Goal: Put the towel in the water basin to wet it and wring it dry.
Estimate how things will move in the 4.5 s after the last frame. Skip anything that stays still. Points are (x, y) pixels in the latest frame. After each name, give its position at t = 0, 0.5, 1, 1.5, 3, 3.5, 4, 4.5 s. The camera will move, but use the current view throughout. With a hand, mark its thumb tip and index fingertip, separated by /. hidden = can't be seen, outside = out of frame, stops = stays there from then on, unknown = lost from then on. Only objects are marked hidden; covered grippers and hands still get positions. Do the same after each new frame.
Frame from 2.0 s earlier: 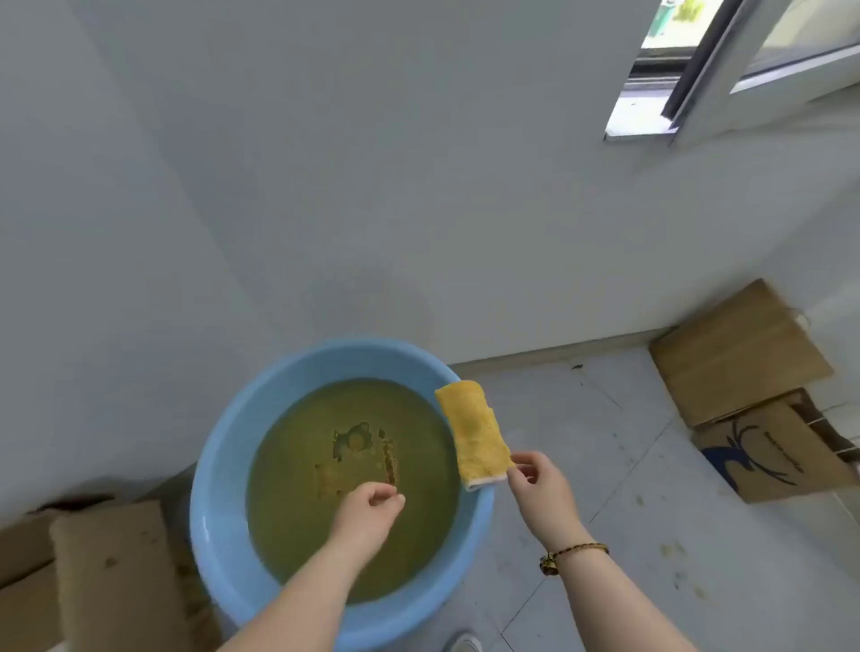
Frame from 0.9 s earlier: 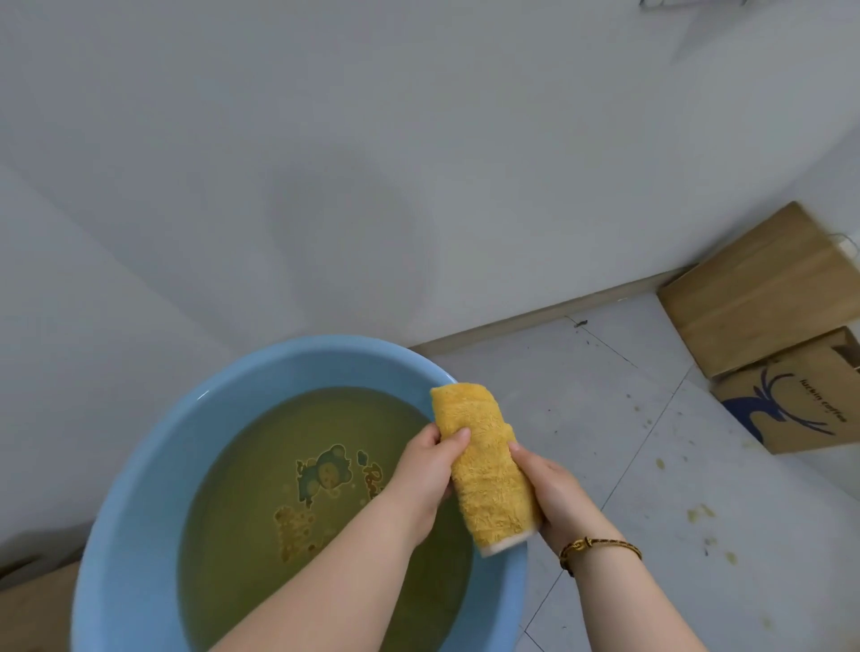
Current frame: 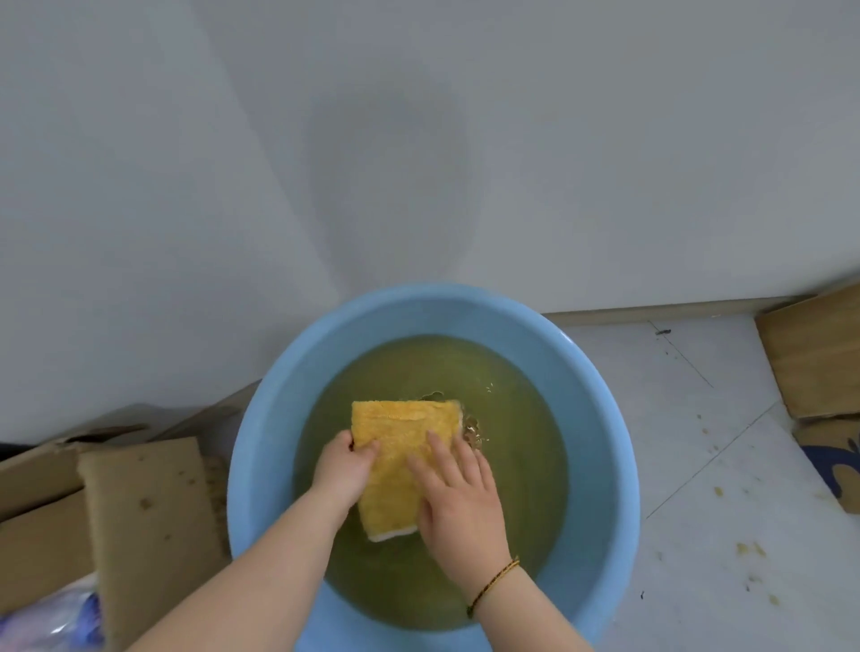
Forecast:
yellow towel with white trim: (400, 460) (397, 465) (431, 451) (446, 386) (450, 448) (442, 456) (414, 450) (409, 446)
left hand: (375, 434)/(373, 432) (378, 439)/(376, 440) (404, 421)/(421, 405) (461, 367)/(457, 366) (412, 418)/(438, 401) (462, 394)/(390, 390) (371, 302)/(388, 354) (416, 335)/(440, 313)
right hand: (410, 531)/(404, 484) (409, 466)/(406, 446) (464, 427)/(452, 429) (435, 461)/(425, 399) (471, 481)/(468, 480) (485, 470)/(482, 443) (390, 462)/(407, 461) (411, 478)/(417, 470)

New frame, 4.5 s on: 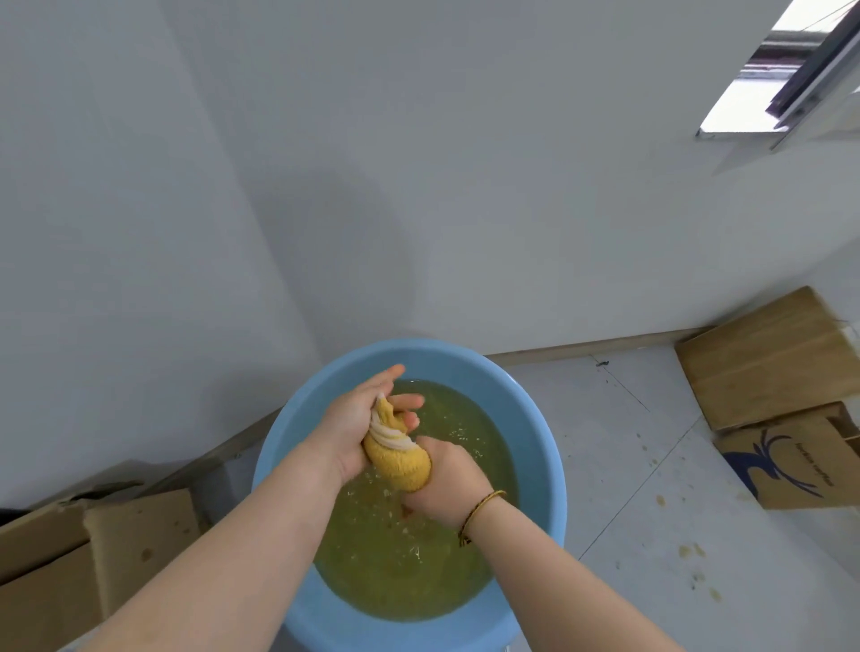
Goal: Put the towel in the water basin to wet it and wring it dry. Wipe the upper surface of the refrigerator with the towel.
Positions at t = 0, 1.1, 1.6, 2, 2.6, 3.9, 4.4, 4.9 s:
yellow towel with white trim: (396, 456) (417, 453) (441, 371) (595, 408) hidden hidden hidden hidden
left hand: (396, 381)/(412, 365) (394, 427)/(408, 423) (434, 364)/(434, 350) (605, 396)/(593, 357) unknown
right hand: (398, 482)/(402, 475) (420, 476)/(422, 467) (443, 402)/(448, 382) (592, 366)/(614, 368) unknown

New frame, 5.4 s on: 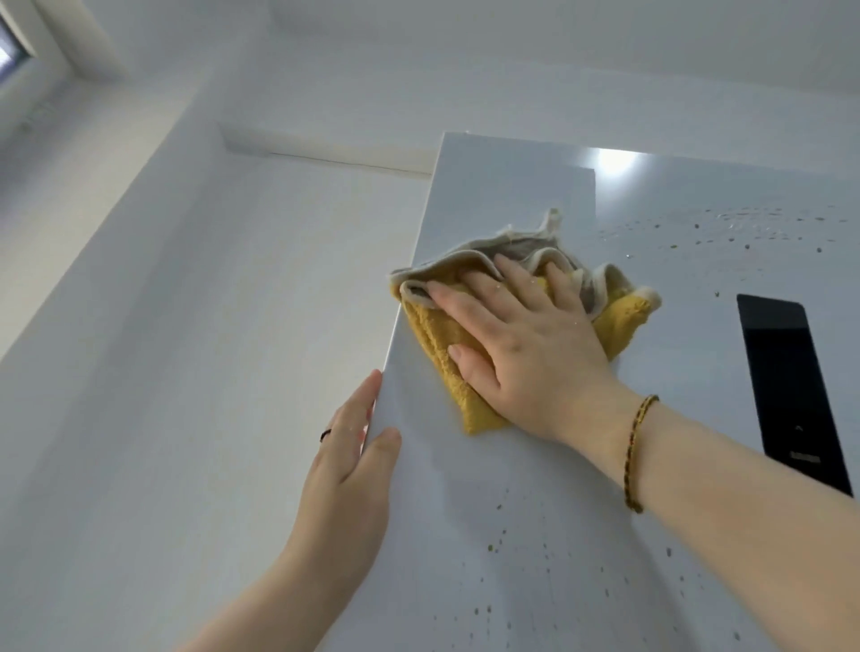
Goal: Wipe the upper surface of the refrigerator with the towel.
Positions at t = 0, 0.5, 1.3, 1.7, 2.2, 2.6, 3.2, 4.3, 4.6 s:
yellow towel with white trim: (508, 320) (461, 351) (649, 171) (483, 201) (678, 216) (782, 239) (819, 295) outside outside
left hand: (392, 422)/(390, 359) (404, 415)/(367, 355) (422, 447)/(407, 385) (426, 480)/(408, 365) (465, 455)/(450, 381) (728, 465)/(651, 420) (736, 476)/(642, 418) outside/(662, 393) outside/(695, 421)
right hand: (451, 335)/(436, 280) (399, 381)/(394, 327) (596, 153)/(618, 135) (435, 209)/(426, 163) (620, 202)/(635, 166) (735, 240)/(723, 192) (778, 296)/(748, 234) outside/(822, 474) outside

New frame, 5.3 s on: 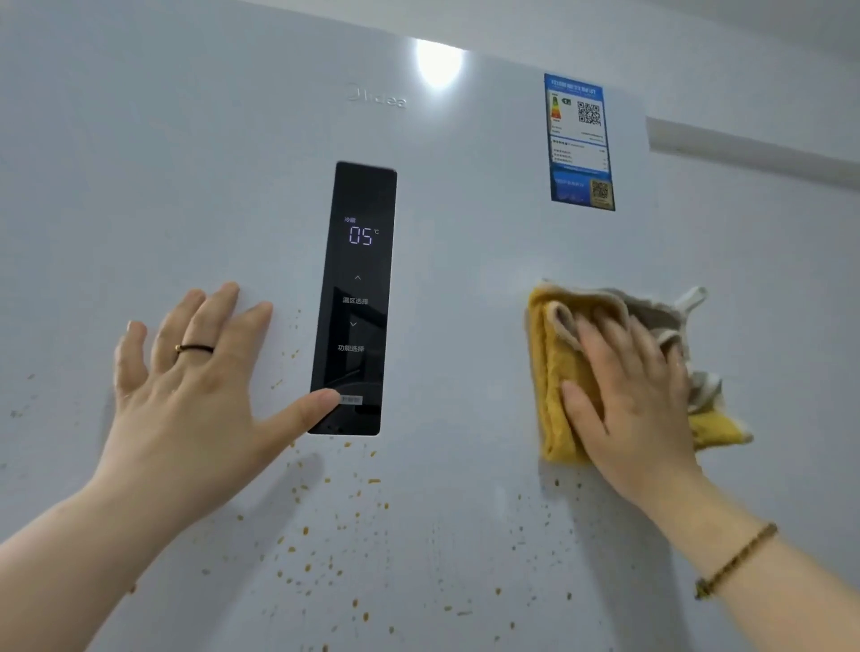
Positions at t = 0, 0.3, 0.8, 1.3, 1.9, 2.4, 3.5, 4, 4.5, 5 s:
yellow towel with white trim: (621, 376) (643, 287) (622, 451) (502, 548) (343, 582) (249, 577) outside outside outside outside
left hand: (339, 394)/(269, 295) (336, 395)/(267, 299) (341, 391)/(276, 291) (318, 385)/(277, 281) (39, 442)/(37, 337) outside outside outside outside outside
right hand: (557, 369)/(565, 310) (592, 287)/(603, 234) (559, 448)/(568, 382) (426, 585)/(418, 494) (264, 616)/(249, 530) (158, 619)/(165, 527) outside outside outside outside

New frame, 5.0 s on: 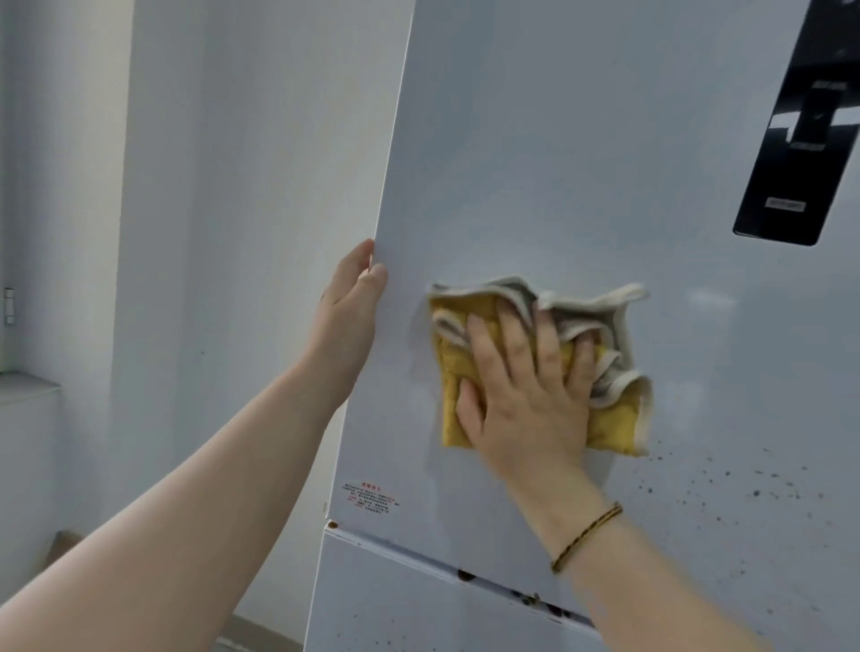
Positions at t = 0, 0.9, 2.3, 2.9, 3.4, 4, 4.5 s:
yellow towel with white trim: (537, 370) (498, 449) (620, 570) outside outside outside outside
left hand: (379, 260)/(392, 232) (409, 297)/(380, 237) (536, 394)/(499, 336) (680, 428)/(630, 373) (654, 434)/(634, 373) (733, 457)/(737, 411) (759, 443)/(765, 398)
right hand: (468, 377)/(481, 314) (465, 476)/(450, 414) (587, 573)/(562, 522) (793, 498)/(813, 432) outside outside outside

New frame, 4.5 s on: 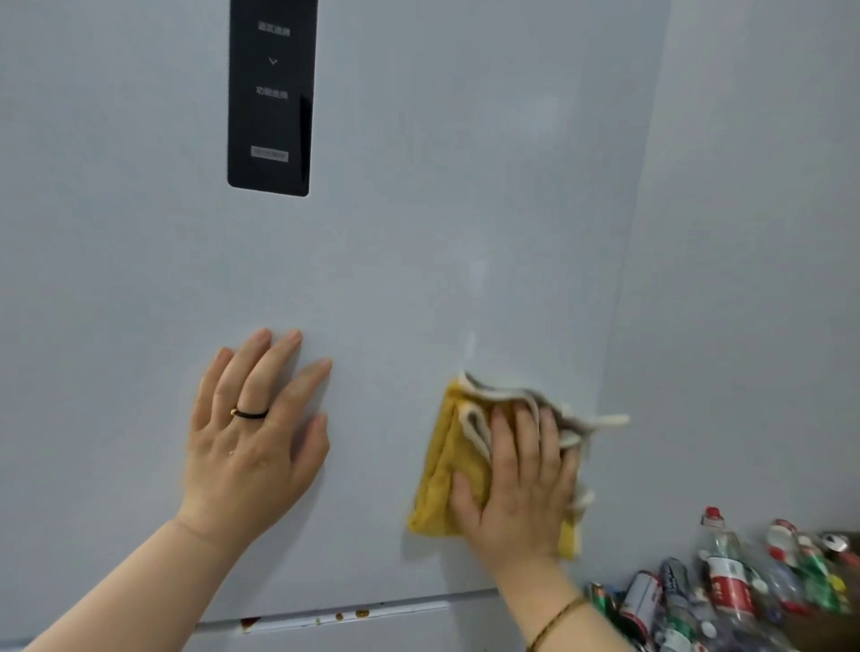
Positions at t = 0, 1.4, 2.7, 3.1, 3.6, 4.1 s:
yellow towel with white trim: (503, 464) (484, 393) outside outside outside outside
left hand: (313, 395)/(312, 350) (326, 378)/(317, 344) outside outside outside outside
right hand: (460, 452)/(492, 398) (421, 398)/(442, 324) outside outside outside outside

